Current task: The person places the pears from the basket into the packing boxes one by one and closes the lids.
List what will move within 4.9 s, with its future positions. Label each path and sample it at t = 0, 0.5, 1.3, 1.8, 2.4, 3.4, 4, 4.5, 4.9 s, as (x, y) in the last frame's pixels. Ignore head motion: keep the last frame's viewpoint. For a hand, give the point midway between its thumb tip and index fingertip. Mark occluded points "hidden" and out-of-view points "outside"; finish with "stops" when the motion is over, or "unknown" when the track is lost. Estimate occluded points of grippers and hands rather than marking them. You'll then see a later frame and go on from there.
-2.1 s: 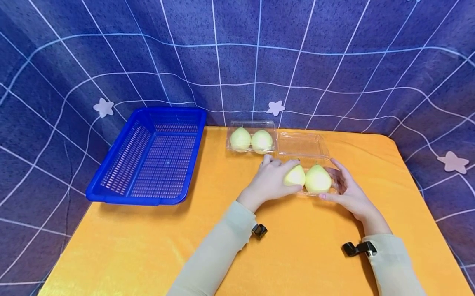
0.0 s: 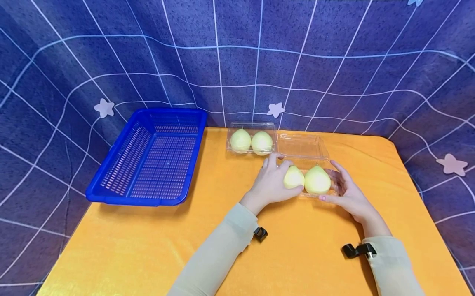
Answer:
left hand: (292, 177) (279, 161) (278, 160) (278, 159) (280, 158) (278, 152) (277, 156) (275, 158) (276, 164)
right hand: (321, 177) (321, 177) (322, 172) (322, 164) (323, 160) (329, 157) (333, 162) (336, 164) (331, 170)

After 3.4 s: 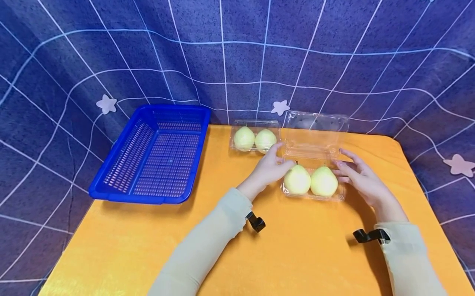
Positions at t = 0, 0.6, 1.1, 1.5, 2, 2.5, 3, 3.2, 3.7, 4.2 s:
left hand: (283, 151) (282, 155) (280, 157) (281, 163) (280, 169) stops
right hand: (335, 157) (339, 162) (342, 164) (337, 170) (336, 176) stops

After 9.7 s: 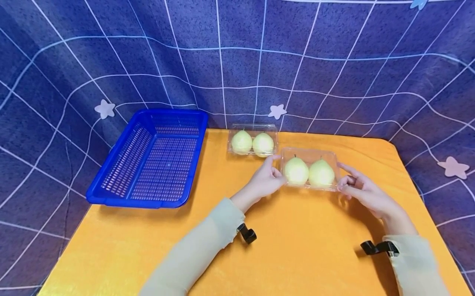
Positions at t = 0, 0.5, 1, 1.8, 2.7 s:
pale yellow pear: (296, 171) (299, 153) (302, 142) stops
pale yellow pear: (321, 173) (323, 155) (325, 144) (323, 147) (322, 146)
clear plastic clamshell box: (310, 169) (312, 151) (314, 140) (312, 143) (311, 143)
left hand: (278, 167) (280, 148) (282, 139) (283, 147) (285, 144)
right hand: (333, 175) (334, 157) (336, 146) (332, 147) (334, 150)

